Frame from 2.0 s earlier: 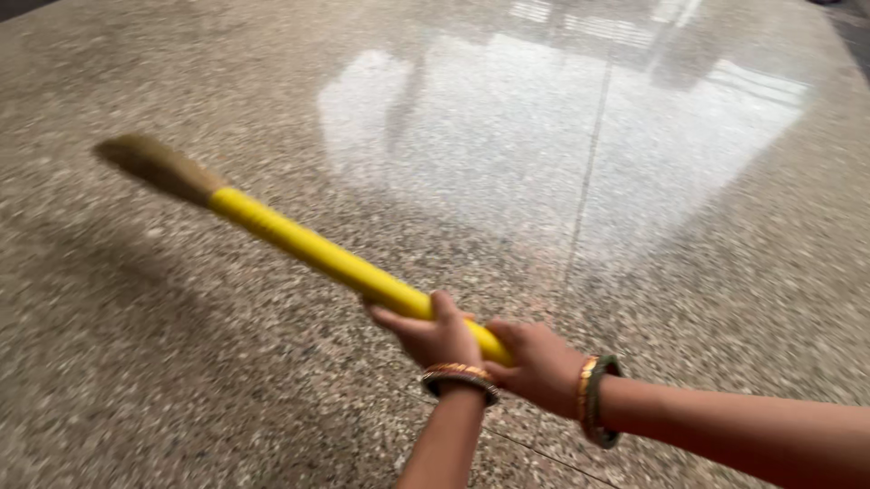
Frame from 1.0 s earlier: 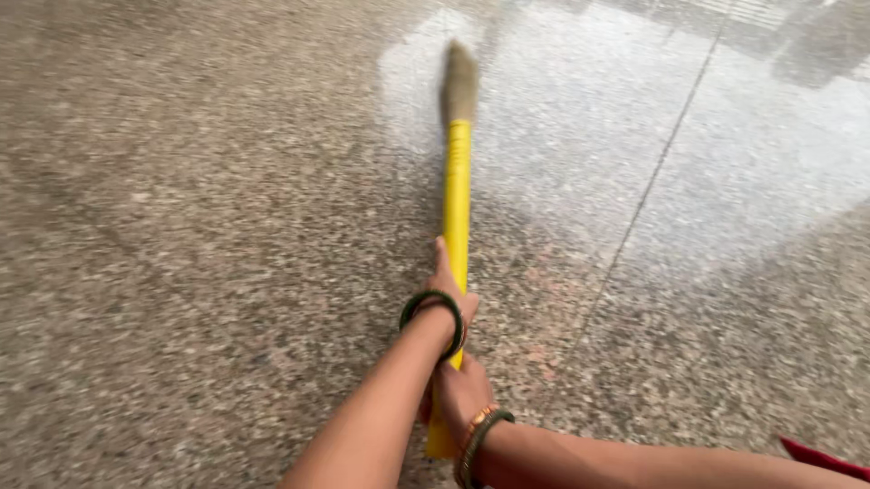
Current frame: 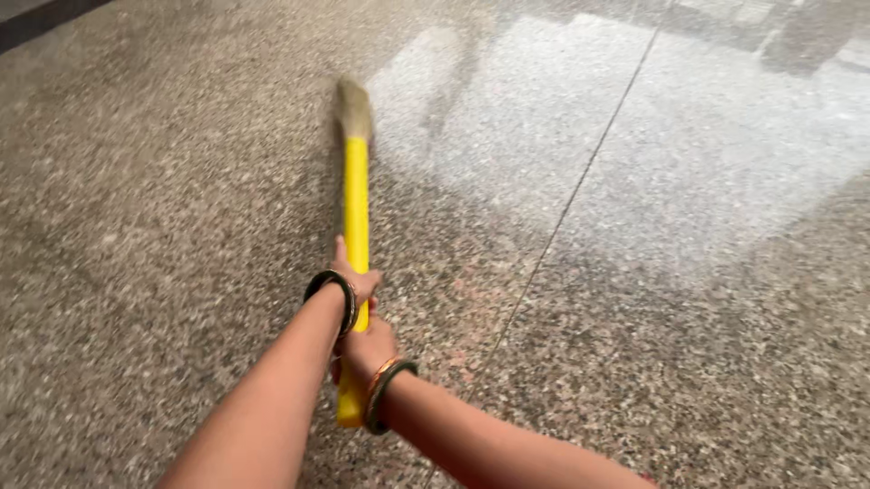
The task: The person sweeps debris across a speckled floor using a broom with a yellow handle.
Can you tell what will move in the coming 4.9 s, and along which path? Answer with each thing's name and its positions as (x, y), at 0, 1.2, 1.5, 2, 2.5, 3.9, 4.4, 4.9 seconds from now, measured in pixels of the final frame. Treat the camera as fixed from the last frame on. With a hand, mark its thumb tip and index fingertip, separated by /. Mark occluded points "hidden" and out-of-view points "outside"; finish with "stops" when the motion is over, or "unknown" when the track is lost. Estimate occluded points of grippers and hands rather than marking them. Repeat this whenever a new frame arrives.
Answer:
grass broom with yellow handle: (356, 224) (603, 168) (393, 141) (465, 185) (522, 167) (419, 157) (240, 218) (426, 146)
left hand: (378, 277)/(342, 236) (604, 226)/(581, 170) (460, 203)/(409, 186) (501, 250)/(457, 219) (557, 237)/(508, 199) (453, 210)/(444, 198) (313, 237)/(298, 238) (457, 189)/(426, 168)
right hand: (340, 320)/(340, 330) (558, 274)/(553, 284) (469, 259)/(472, 253) (497, 317)/(499, 312) (543, 301)/(550, 291) (427, 289)/(439, 283) (344, 271)/(352, 287) (439, 227)/(440, 244)

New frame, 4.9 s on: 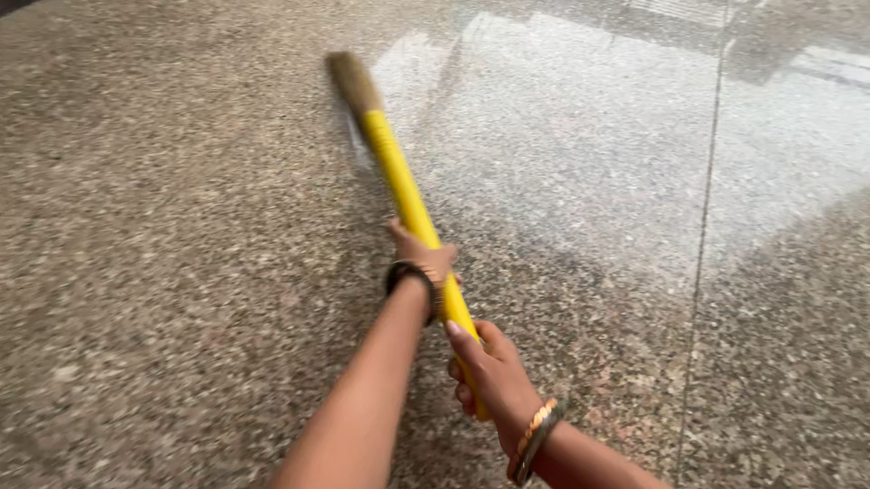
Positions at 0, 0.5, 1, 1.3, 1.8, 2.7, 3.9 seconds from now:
grass broom with yellow handle: (412, 211) (577, 230) (684, 278) (635, 264) (607, 260) (786, 307) (784, 265)
left hand: (449, 252)/(405, 227) (572, 294)/(551, 228) (650, 350)/(645, 293) (627, 313)/(610, 264) (607, 336)/(575, 278) (694, 395)/(679, 342) (741, 394)/(727, 301)
right hand: (453, 324)/(451, 339) (538, 352)/(526, 362) (602, 353)/(557, 367) (645, 304)/(609, 314) (578, 275)/(565, 286) (721, 297)/(718, 307) (733, 281)/(736, 285)

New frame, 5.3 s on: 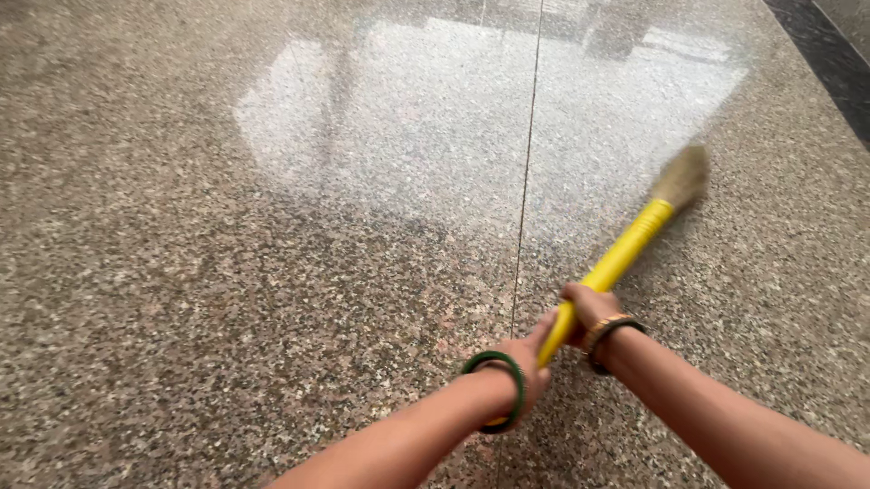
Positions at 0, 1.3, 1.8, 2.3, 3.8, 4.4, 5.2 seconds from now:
grass broom with yellow handle: (609, 268) (345, 259) (516, 225) (153, 356) (230, 455) (287, 372) (207, 436)
left hand: (540, 373)/(550, 312) (467, 358)/(427, 314) (549, 326)/(505, 277) (369, 342)/(354, 325) outside (443, 421)/(431, 407) outside/(355, 470)
right hand: (566, 289)/(570, 300) (365, 327)/(383, 307) (508, 264)/(530, 266) (201, 452)/(228, 406) outside/(287, 469) (343, 433)/(348, 396) outside/(271, 426)

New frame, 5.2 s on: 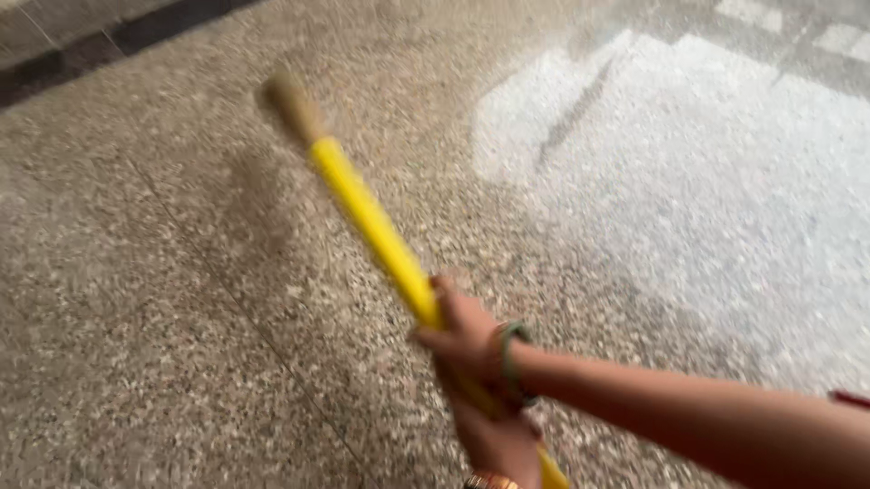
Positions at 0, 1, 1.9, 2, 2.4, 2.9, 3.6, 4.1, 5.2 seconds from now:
grass broom with yellow handle: (397, 261) (590, 211) (536, 205) (559, 205) (562, 164) (451, 203) (525, 182) (459, 194) (326, 270)
left hand: (480, 361)/(468, 342) (586, 308)/(563, 268) (535, 281)/(533, 256) (543, 283)/(540, 258) (538, 269)/(520, 223) (491, 272)/(461, 253) (507, 277)/(484, 234) (509, 257)/(470, 242) (458, 279)/(453, 288)
right hand: (413, 336)/(430, 281) (557, 254)/(571, 260) (508, 231)/(531, 234) (524, 229)/(549, 236) (526, 205)/(546, 203) (443, 242)/(467, 219) (490, 223)/(525, 204) (456, 242)/(474, 199) (366, 354)/(364, 290)

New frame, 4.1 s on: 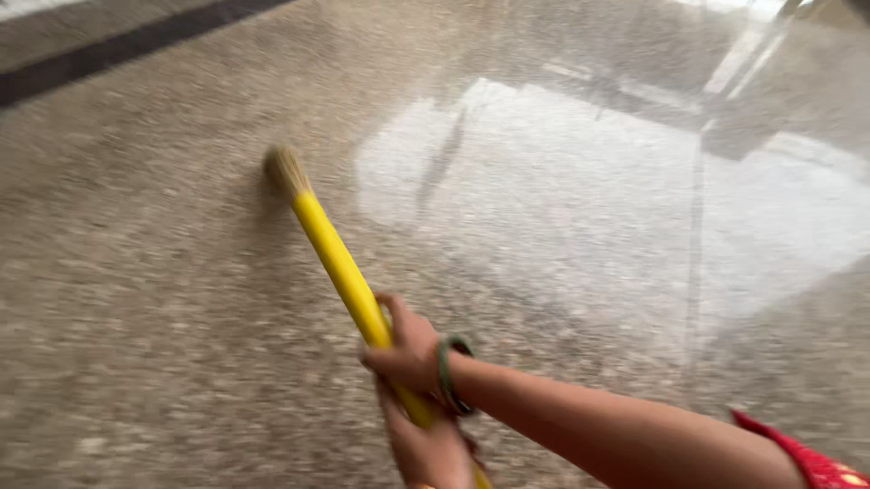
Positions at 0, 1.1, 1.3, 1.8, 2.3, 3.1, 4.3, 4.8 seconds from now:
grass broom with yellow handle: (359, 299) (199, 432) (311, 359) (222, 352) outside outside outside outside
left hand: (424, 365)/(380, 351) (370, 407)/(370, 409) (367, 411)/(383, 420) (283, 457)/(246, 413) outside outside outside outside
right hand: (363, 357)/(378, 297) outside/(260, 438) (341, 452)/(357, 374) (225, 410)/(261, 320) outside/(31, 365) outside outside outside

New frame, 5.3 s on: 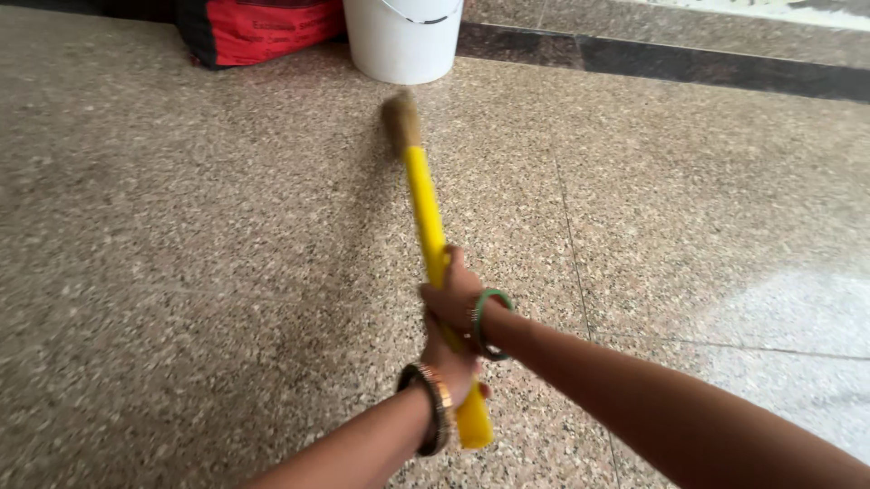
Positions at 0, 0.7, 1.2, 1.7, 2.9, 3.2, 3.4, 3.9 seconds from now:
grass broom with yellow handle: (434, 251) (473, 216) (353, 175) (390, 192) (463, 210) (376, 198) (382, 140) (447, 139)
left hand: (468, 326)/(444, 297) (510, 272)/(468, 224) (395, 230)/(367, 201) (449, 244)/(440, 217) (493, 287)/(439, 238) (423, 258)/(363, 218) (425, 193)/(380, 157) (462, 212)/(440, 171)
right hand: (425, 290)/(448, 247) (453, 232)/(487, 201) (342, 196)/(369, 179) (379, 215)/(403, 186) (447, 228)/(473, 213) (362, 208)/(386, 185) (366, 160)/(383, 138) (435, 148)/(457, 129)

